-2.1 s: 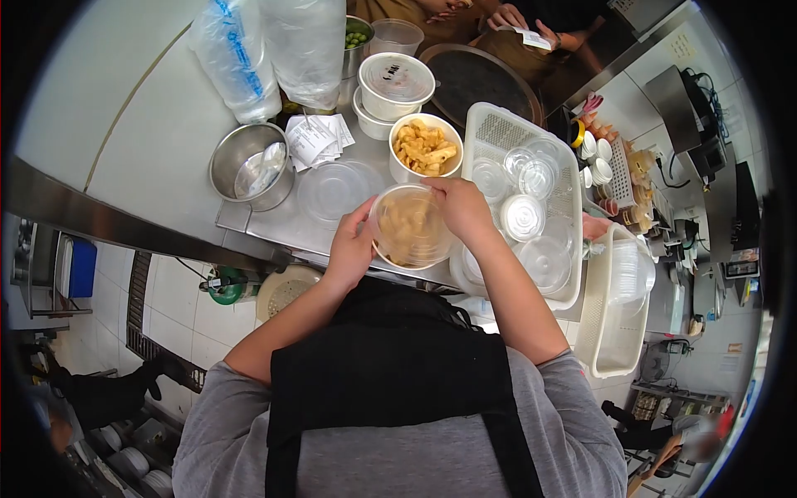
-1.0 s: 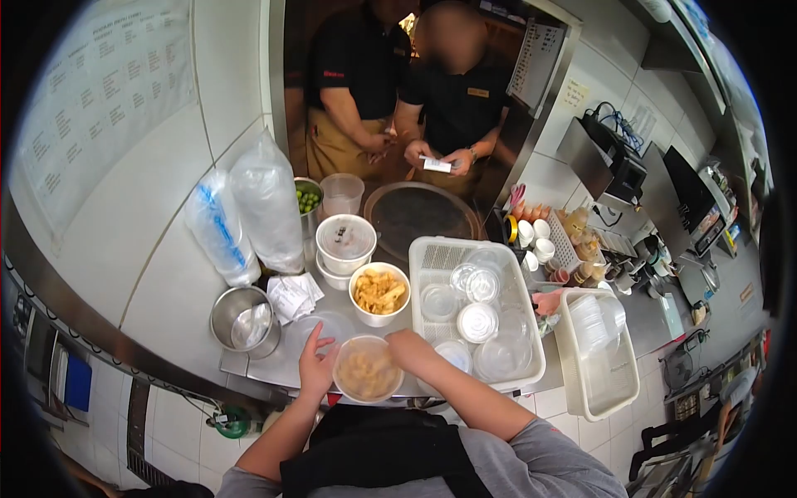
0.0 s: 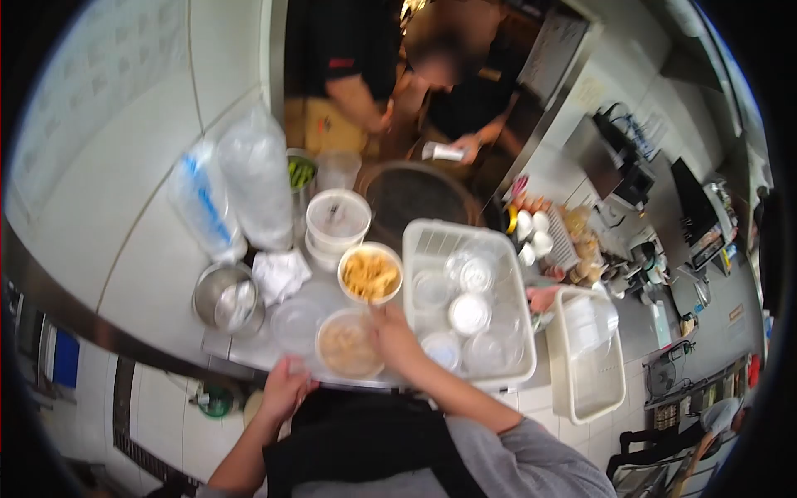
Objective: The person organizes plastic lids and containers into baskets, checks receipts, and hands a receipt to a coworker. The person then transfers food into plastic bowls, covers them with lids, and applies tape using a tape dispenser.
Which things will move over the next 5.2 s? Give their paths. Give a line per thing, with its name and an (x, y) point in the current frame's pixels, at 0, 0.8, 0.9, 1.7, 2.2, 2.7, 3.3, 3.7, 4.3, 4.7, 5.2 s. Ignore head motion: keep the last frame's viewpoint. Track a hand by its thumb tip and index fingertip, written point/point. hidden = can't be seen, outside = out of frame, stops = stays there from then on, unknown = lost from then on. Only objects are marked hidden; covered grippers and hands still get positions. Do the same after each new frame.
white paper bowl of fried food: (351, 344) (339, 346) (339, 346) (362, 348) (362, 348) (362, 348) (362, 348) (362, 348) (344, 300) (370, 292) (370, 292)
clear round plastic lid: (351, 342) (346, 345) (346, 344) (342, 353) (368, 345) (365, 341) (365, 341) (365, 341) (345, 295) (370, 289) (370, 289)
white paper bowl of fried food: (370, 274) (370, 274) (370, 274) (370, 274) (370, 274) (370, 274) (367, 276) (372, 270) (369, 313) (351, 373) (347, 363)
clear round plastic lid: (298, 325) (298, 325) (298, 325) (298, 325) (292, 322) (287, 320) (273, 319) (300, 351) (275, 343) (294, 348) (346, 363)
left hand: (306, 375)/(303, 362) (316, 329)/(316, 314) (315, 331)/(317, 316) (322, 316)/(327, 310) (324, 352)/(320, 339) (295, 330)/(292, 314) (256, 331)/(251, 330) (292, 356)/(312, 353) (248, 348)/(263, 334) (264, 350)/(281, 342) (349, 392)/(343, 383)
right hand: (375, 329)/(374, 301) (354, 321)/(353, 303) (357, 321)/(350, 305) (338, 347)/(345, 314) (335, 379)/(331, 338) (379, 323)/(384, 301) (391, 256)/(394, 253) (391, 240)/(395, 239) (387, 267)/(390, 263) (352, 338)/(356, 336) (388, 333)/(378, 317)

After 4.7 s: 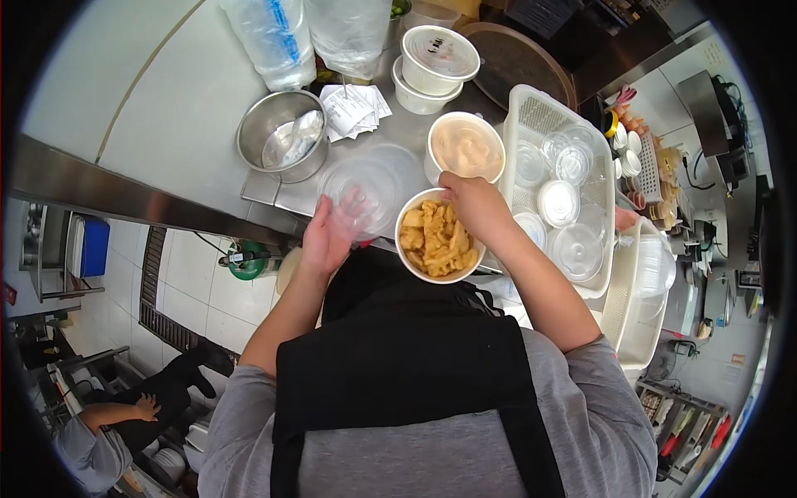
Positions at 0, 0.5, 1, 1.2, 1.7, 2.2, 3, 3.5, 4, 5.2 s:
white paper bowl of fried food: (464, 151) (464, 151) (464, 151) (464, 151) (464, 151) (464, 151) (464, 151) (464, 151) (473, 158) (509, 183)
clear round plastic lid: (467, 147) (467, 147) (467, 147) (467, 147) (467, 147) (467, 147) (467, 147) (467, 147) (468, 152) (476, 163)
white paper bowl of fried food: (440, 237) (438, 224) (432, 222) (431, 225) (432, 218) (434, 217) (443, 233) (502, 240) (508, 128) (531, 165)
clear round plastic lid: (362, 197) (437, 222) (436, 222) (433, 222) (434, 215) (435, 216) (444, 237) (507, 245) (512, 121) (534, 159)
white plastic basket of small lids: (559, 193) (559, 193) (559, 193) (559, 193) (559, 193) (559, 193) (559, 193) (559, 193) (560, 203) (685, 351)
left hand: (323, 197)/(345, 189) (432, 261)/(429, 249) (412, 209)/(413, 188) (404, 200)/(407, 179) (404, 195)/(412, 180) (419, 175)/(429, 173) (415, 212)/(424, 198) (442, 202)/(451, 185) (455, 89)/(462, 88) (485, 171)/(474, 157)
right hand: (445, 192)/(449, 191) (495, 196)/(485, 173) (431, 219)/(440, 186) (438, 221)/(448, 184) (451, 207)/(462, 175) (464, 198)/(457, 175) (479, 225)/(480, 203) (530, 261)/(534, 246) (577, 281)/(558, 274) (677, 390)/(676, 388)

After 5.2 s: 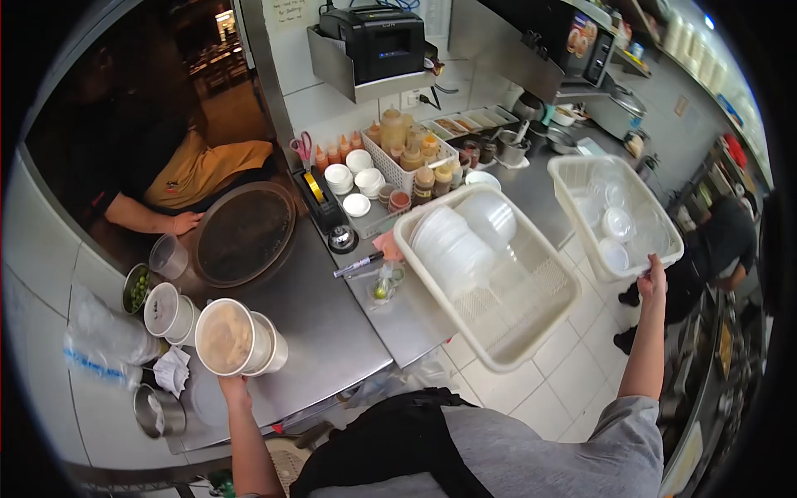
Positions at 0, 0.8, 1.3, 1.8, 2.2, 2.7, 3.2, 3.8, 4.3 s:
white paper bowl of fried food: (258, 345) (289, 340) (285, 323) stops
clear round plastic lid: (248, 342) (281, 343) hidden hidden hidden hidden hidden hidden hidden
white paper bowl of fried food: (232, 337) (265, 335) (276, 316) stops
clear round plastic lid: (224, 336) (261, 335) (275, 315) stops
clear round plastic lid: (210, 398) (210, 398) (232, 411) (240, 396) (467, 295) (464, 262) (477, 242) (432, 186) hidden
white plastic basket of small lids: (614, 215) (543, 195) stops
strip of clear tape: hidden hidden hidden hidden hidden hidden (324, 203) (323, 209) (348, 243)
left hand: (232, 358)/(226, 352) (267, 360)/(258, 351) (253, 429)/(237, 404) (205, 398)/(187, 377) (216, 270)/(204, 242) (314, 201)/(307, 207) (327, 201)/(317, 197) (331, 204)/(319, 203) (357, 247)/(345, 248)
right hand: (649, 252)/(647, 250) (600, 198)/(608, 194) (378, 285)/(366, 253) (258, 376)/(241, 333) (494, 303)/(479, 294) (470, 280)/(465, 258) (479, 273)/(494, 236) (437, 203)/(442, 166) (324, 208)/(341, 212)

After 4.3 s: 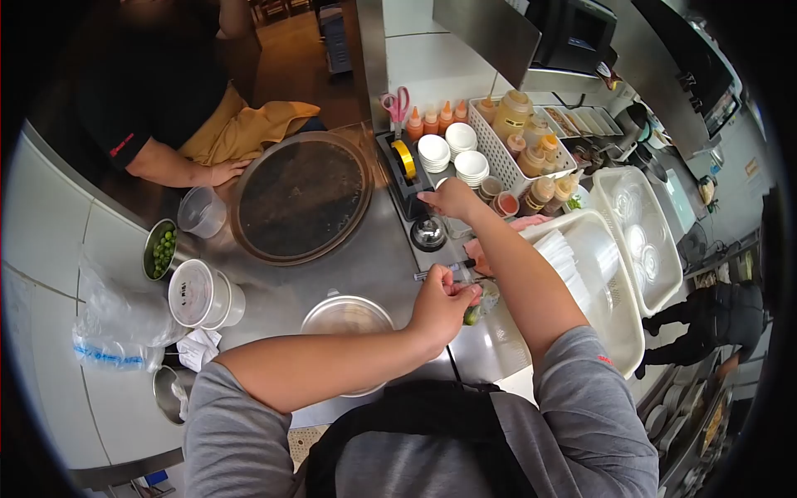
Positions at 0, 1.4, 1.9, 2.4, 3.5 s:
white paper bowl of fried food: (349, 326) (364, 330) (373, 349) stops
white paper bowl of fried food: (347, 324) (349, 344) (352, 376) (251, 337) (260, 332)
clear round plastic lid: (347, 324) (348, 343) (351, 375) (246, 337) (259, 332)
strip of clear tape: (463, 276) (295, 362) hidden hidden hidden
strip of clear tape: (420, 193) (381, 302) hidden hidden hidden
left hand: (475, 286)/(458, 282) (312, 375)/(292, 363) (300, 376)/(303, 350) (220, 342)/(226, 326) (388, 209)/(383, 206)
right hand: (419, 197)/(438, 205) (360, 299)/(361, 301) (388, 323)/(370, 312) (361, 384)/(352, 349) (453, 267)/(465, 276)

